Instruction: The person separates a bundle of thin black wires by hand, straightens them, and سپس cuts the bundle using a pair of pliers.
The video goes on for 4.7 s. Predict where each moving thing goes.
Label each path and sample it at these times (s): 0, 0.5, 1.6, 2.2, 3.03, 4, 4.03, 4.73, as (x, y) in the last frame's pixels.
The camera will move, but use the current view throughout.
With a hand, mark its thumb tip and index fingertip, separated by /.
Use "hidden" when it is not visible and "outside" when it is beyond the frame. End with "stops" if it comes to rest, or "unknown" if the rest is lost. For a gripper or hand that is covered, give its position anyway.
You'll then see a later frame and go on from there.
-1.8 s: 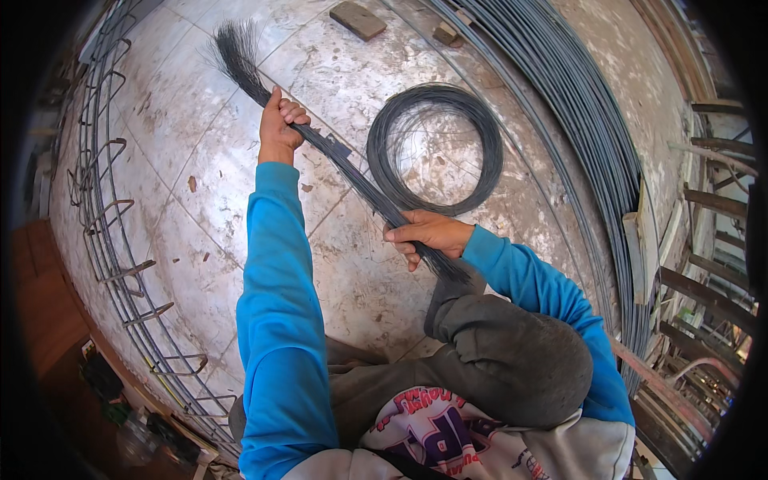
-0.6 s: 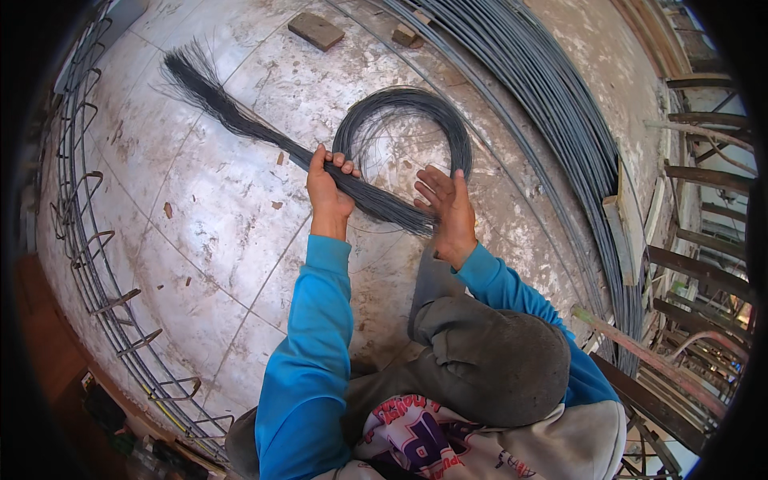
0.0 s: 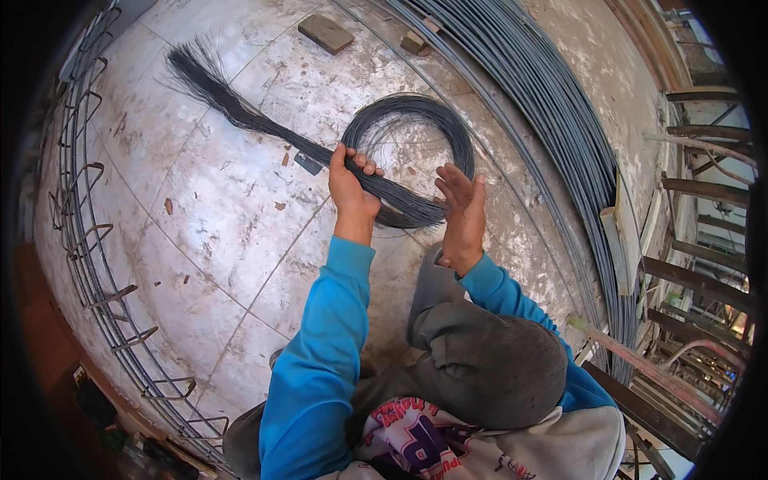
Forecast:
left hand: (341, 145)/(351, 154) (343, 145)/(357, 154) (332, 159)/(350, 176) (325, 154)/(340, 169) (337, 158)/(346, 162) (344, 162)/(349, 171) (344, 162)/(350, 171) (340, 159)/(356, 176)
right hand: (478, 176)/(440, 168) (486, 175)/(450, 165) (407, 231)/(418, 227) (423, 236)/(424, 240) (411, 235)/(426, 243) (418, 237)/(419, 241) (418, 236)/(419, 241) (454, 196)/(443, 187)

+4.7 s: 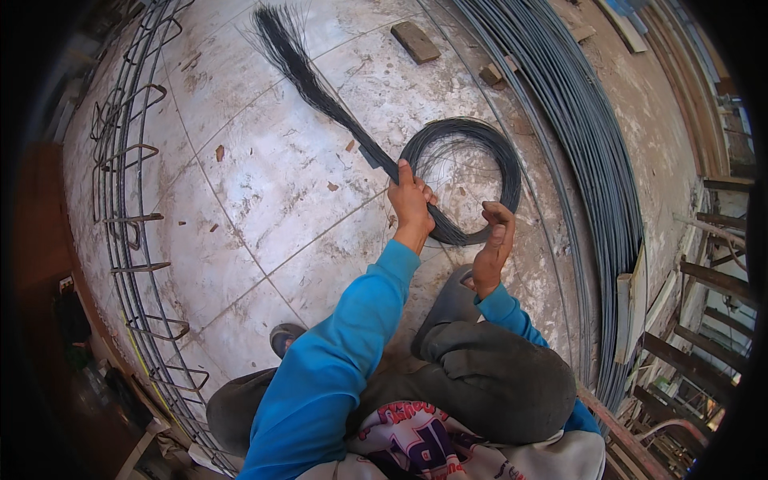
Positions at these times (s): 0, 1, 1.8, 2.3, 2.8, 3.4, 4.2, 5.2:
bundle of thin black wires: (365, 140) (255, 214) (261, 89) (198, 115) (256, 97) (226, 131) (227, 63) (158, 139)
left hand: (404, 160)/(413, 179) (259, 291)/(264, 313) (258, 224)/(275, 248) (240, 201)/(253, 228) (226, 196)/(228, 220) (287, 219)/(297, 244) (383, 242)/(362, 191) (211, 209)/(179, 109)
right hand: (500, 220)/(490, 210) (252, 141)/(259, 127) (296, 59)/(316, 47) (240, 46)/(266, 35) (361, 48)/(411, 49) (229, 47)/(256, 53) (228, 13)/(263, 5) (134, 131)/(156, 103)

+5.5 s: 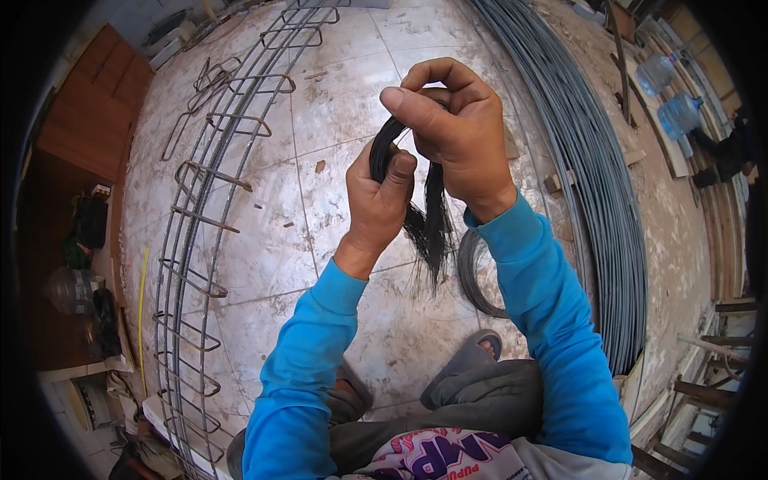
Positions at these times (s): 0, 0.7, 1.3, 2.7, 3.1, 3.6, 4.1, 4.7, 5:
bundle of thin black wires: (396, 134) (408, 220) (436, 240) (449, 175) (332, 179) (336, 186) (387, 199) (405, 206) (365, 223)
left hand: (404, 154)/(408, 158) (442, 248)/(450, 207) (465, 258)/(465, 222) (454, 214)/(440, 227) (372, 186)/(371, 219) (377, 193)/(378, 215) (416, 230)/(404, 247) (401, 235)/(387, 234) (365, 240)/(351, 242)
right hand: (392, 103)/(400, 88) (390, 164)/(408, 138) (427, 210)/(425, 213) (482, 34)/(472, 66) (382, 280)/(386, 239) (392, 268)/(407, 261) (418, 192)/(421, 113) (465, 153)/(461, 135) (447, 189)/(452, 175)

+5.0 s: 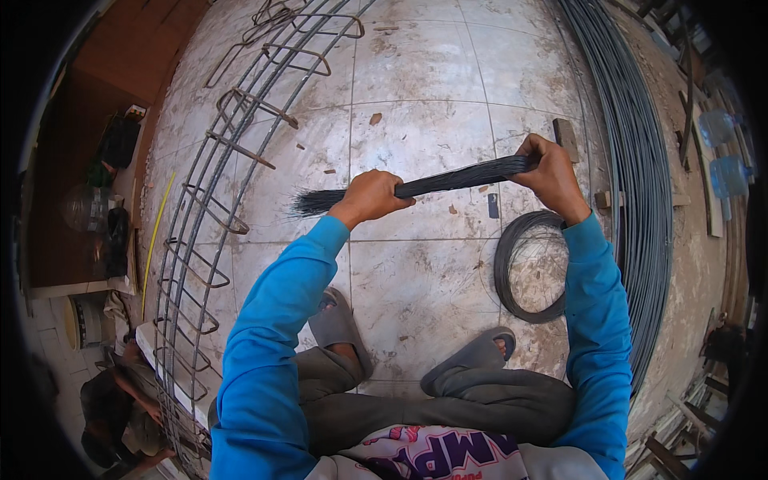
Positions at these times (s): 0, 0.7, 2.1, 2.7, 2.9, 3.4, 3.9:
bundle of thin black wires: (420, 186) (339, 241) outside hidden hidden (159, 467) (149, 448)
left hand: (414, 204)/(398, 203) (346, 274)/(332, 291) outside outside unknown
right hand: (515, 174)/(524, 161) (497, 214)/(498, 200) (475, 220)/(453, 185) (463, 212)/(454, 189) (458, 220)/(449, 200) (462, 216)/(451, 196) (454, 225)/(446, 198)

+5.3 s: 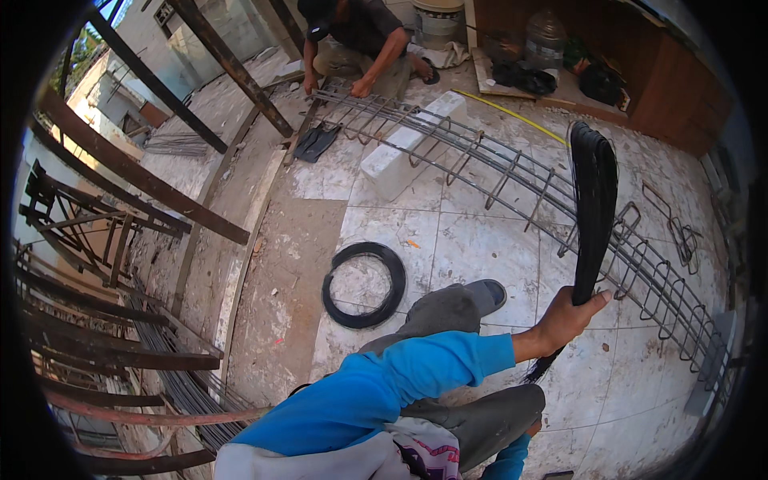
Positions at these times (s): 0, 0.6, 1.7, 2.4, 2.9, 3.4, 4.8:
bundle of thin black wires: (590, 252) (586, 225) (548, 251) (568, 273) (581, 275) (592, 284) (613, 277)
left hand: (607, 292)/(586, 314) (606, 255)/(592, 287) (577, 253)/(555, 285) (603, 231)/(583, 250) (619, 238)/(597, 248) (631, 259)/(611, 267) (620, 308)/(599, 313)
right hand: (539, 406)/(534, 408) (536, 338)/(532, 342) (553, 411)/(547, 413) (397, 439)/(396, 444) (377, 446)/(372, 449) (389, 450)/(383, 453) (416, 465)/(424, 463)

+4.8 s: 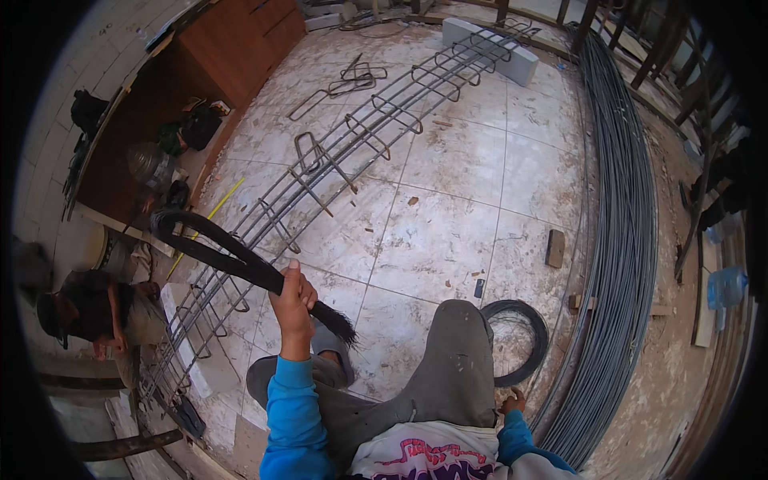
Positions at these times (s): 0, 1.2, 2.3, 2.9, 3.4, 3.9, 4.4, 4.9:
bundle of thin black wires: (258, 274) (347, 260) (366, 266) (402, 308) outside hidden hidden hidden
left hand: (294, 261)/(295, 287) (369, 292)/(369, 298) (377, 292)/(379, 299) (403, 316)/(393, 313) outside unknown
right hand: (512, 398)/(512, 390) (380, 291)/(382, 283) (397, 298)/(396, 295) (425, 309)/(428, 303) outside unknown

